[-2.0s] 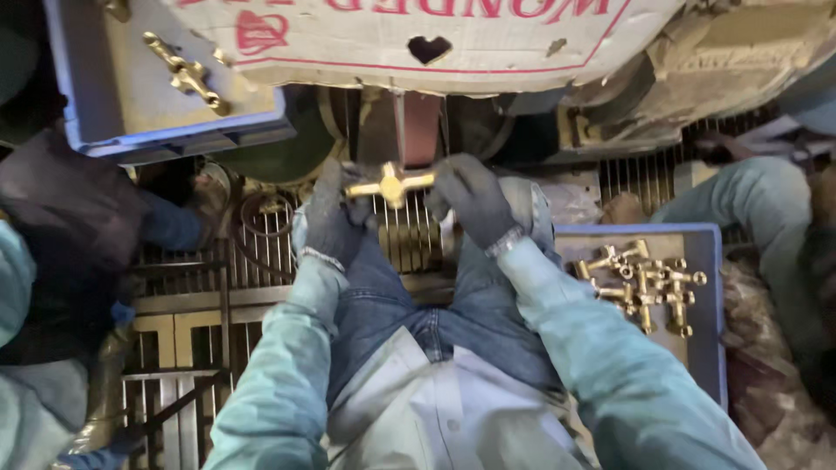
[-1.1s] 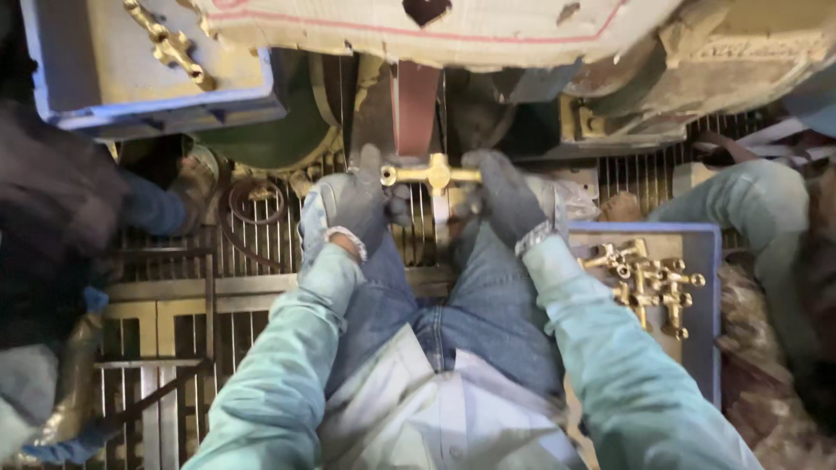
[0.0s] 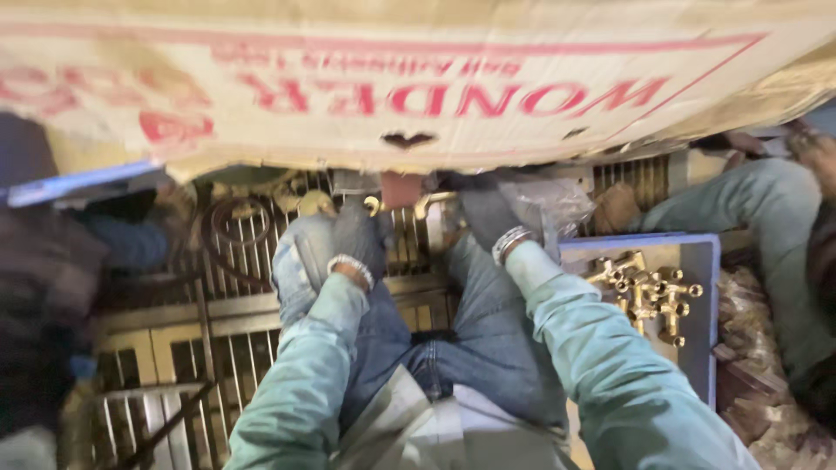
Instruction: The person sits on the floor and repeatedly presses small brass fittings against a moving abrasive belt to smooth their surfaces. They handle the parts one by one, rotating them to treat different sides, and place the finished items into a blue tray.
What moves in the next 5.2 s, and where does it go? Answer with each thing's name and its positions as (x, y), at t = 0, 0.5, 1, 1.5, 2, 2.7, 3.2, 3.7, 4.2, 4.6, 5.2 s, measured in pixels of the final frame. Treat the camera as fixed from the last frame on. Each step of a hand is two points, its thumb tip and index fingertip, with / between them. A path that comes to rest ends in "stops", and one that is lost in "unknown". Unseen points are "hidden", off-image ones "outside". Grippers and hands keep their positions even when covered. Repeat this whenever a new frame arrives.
brass cross-shaped fitting: (415, 202) (419, 185) (424, 262) (397, 221) (383, 216) (378, 214) (381, 234) (443, 292) (419, 213) (417, 217) (430, 222)
left hand: (380, 226)/(375, 215) (360, 183)/(370, 188) (349, 275)/(349, 243) (358, 238)/(354, 233) (341, 226)/(342, 223) (330, 198)/(341, 215) (325, 228)/(335, 229) (419, 328)/(410, 281) (408, 227)/(409, 226) (411, 225)/(410, 215) (410, 243)/(416, 236)
right hand: (460, 206)/(454, 181) (452, 179)/(449, 163) (464, 262)/(461, 234) (430, 200)/(417, 205) (415, 238)/(427, 231) (432, 232)/(436, 225) (436, 221)/(428, 214) (440, 313)/(446, 260) (420, 228)/(418, 203) (427, 204)/(433, 229) (441, 244)/(433, 229)

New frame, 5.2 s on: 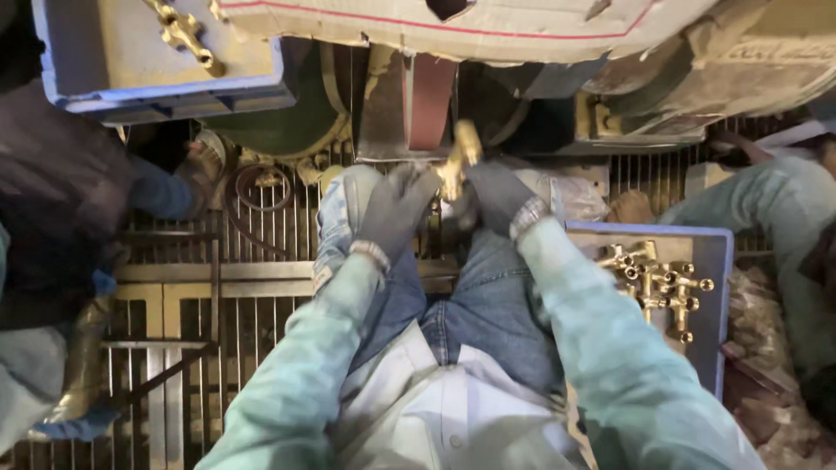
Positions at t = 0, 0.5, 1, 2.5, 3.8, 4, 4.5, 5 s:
brass cross-shaped fitting: (453, 168) (462, 226) (437, 158) (428, 164) (428, 163) (426, 163) (425, 160) (351, 179)
left hand: (434, 178)/(439, 176) (419, 181)/(427, 203) (389, 127)/(400, 153) (376, 140)/(390, 162) (380, 139)/(389, 155) (378, 137)/(386, 157) (376, 131)/(390, 147) (309, 148)/(314, 137)
right hand: (460, 195)/(454, 183) (516, 202)/(478, 204) (472, 148)/(470, 162) (457, 153)/(456, 166) (456, 163)/(453, 173) (455, 162)/(456, 173) (454, 151)/(456, 165) (573, 259)/(587, 234)

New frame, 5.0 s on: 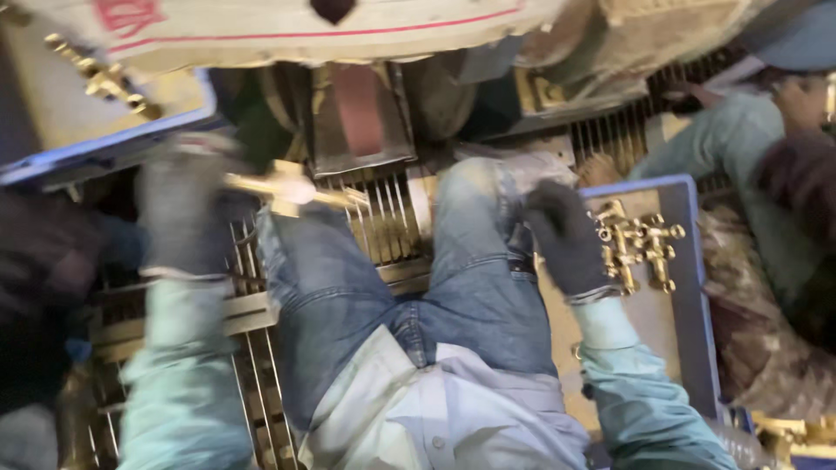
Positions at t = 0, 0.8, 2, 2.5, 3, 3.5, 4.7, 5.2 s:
brass cross-shaped fitting: (289, 188) (131, 102) stops
brass cross-shaped fitting: hidden (553, 252) (366, 194) (390, 162) (389, 162) (404, 167) (361, 169) (358, 177)
left hand: (236, 165)/(236, 153) (327, 177)/(343, 190) (291, 181)/(324, 190) (325, 151)/(350, 167) (331, 157)/(347, 172) (374, 169)/(381, 177) (314, 173)/(322, 173) (340, 178)/(329, 176)
right hand: (530, 224)/(540, 197) (542, 256)/(555, 232) (427, 190)/(411, 185) (440, 147)/(425, 150) (433, 146)/(427, 155) (423, 156)/(429, 149) (409, 148)/(398, 155) (371, 193)/(381, 191)

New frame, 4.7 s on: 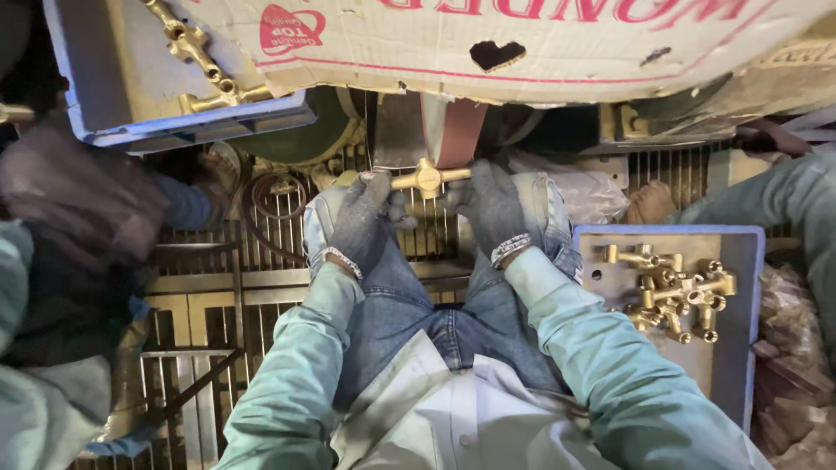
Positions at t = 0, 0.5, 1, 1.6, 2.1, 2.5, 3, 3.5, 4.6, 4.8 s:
brass cross-shaped fitting: (427, 179) (420, 185) (430, 206) (453, 173) (457, 171) (453, 166) (462, 170) (477, 203) (425, 175) (424, 169)
left hand: (383, 179)/(388, 178) (410, 189)/(397, 184) (391, 199)/(394, 194) (433, 201)/(410, 173) (401, 156)/(414, 164) (399, 170)/(408, 177) (418, 171)/(416, 167) (422, 217)/(411, 181) (383, 159)/(388, 169) (380, 152)/(387, 166)
right hand: (478, 164)/(463, 168) (425, 199)/(434, 199) (478, 201)/(463, 201) (497, 169)/(494, 173) (502, 159)/(493, 172) (502, 145)/(489, 151) (494, 192)/(501, 168) (538, 182)/(510, 174) (471, 201)/(460, 182) (466, 199)/(463, 190)

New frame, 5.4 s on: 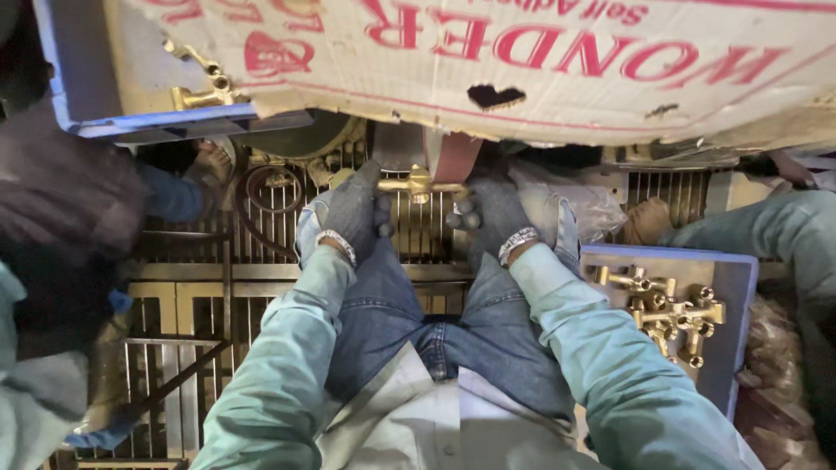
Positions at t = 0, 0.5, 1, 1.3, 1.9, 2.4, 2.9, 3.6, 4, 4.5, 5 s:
brass cross-shaped fitting: (419, 184) (435, 247) (480, 279) (469, 208) (458, 196) (463, 193) (465, 195) (441, 218) (429, 203) (427, 198) (421, 189)
left hand: (384, 181)/(386, 184) (394, 227)/(416, 224) (427, 249)/(434, 247) (430, 199)/(434, 198) (421, 181)/(429, 183) (405, 177)/(418, 187) (404, 181)/(420, 190) (390, 220)/(391, 202) (400, 213)/(392, 199) (386, 190)/(389, 198) (389, 188)/(390, 175)
right hand: (464, 219)/(466, 209) (479, 290)/(502, 240) (518, 301)/(504, 272) (513, 202)/(501, 201) (500, 195)/(497, 199) (503, 189)/(497, 174) (503, 190)/(496, 183) (498, 194)/(480, 204) (441, 228)/(458, 216) (460, 225)/(451, 202) (473, 174)/(460, 187)

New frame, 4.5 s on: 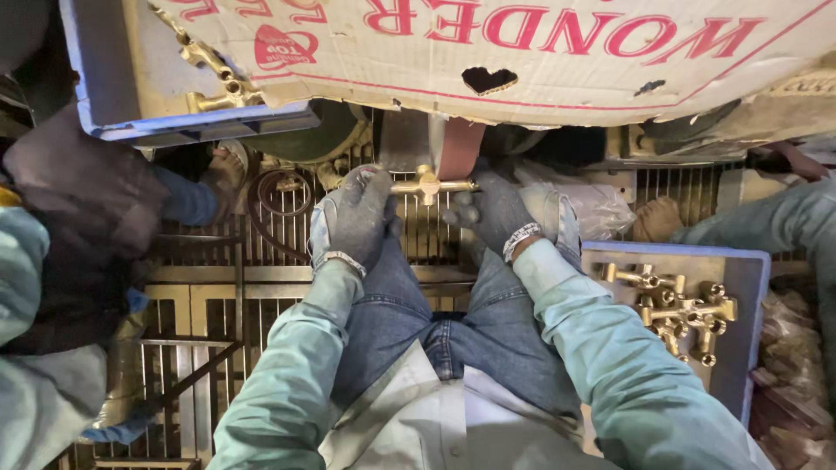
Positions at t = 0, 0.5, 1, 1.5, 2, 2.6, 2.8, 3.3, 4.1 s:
brass cross-shaped fitting: (428, 185) (422, 179) (421, 167) (438, 251) (470, 280) (465, 205) (458, 188) (458, 178) (476, 228)
left hand: (386, 177)/(389, 185) (391, 178)/(392, 166) (365, 152)/(381, 155) (393, 253)/(401, 237) (453, 296)/(458, 260) (447, 216)/(448, 217) (443, 199)/(445, 199) (448, 184)/(447, 191) (406, 203)/(420, 198)
right hand: (462, 214)/(453, 190) (475, 163)/(462, 176) (476, 153)/(465, 171) (451, 299)/(460, 248) (467, 297)/(466, 256) (464, 218)/(462, 191) (459, 196)/(456, 191) (472, 180)/(462, 172) (493, 258)/(486, 219)

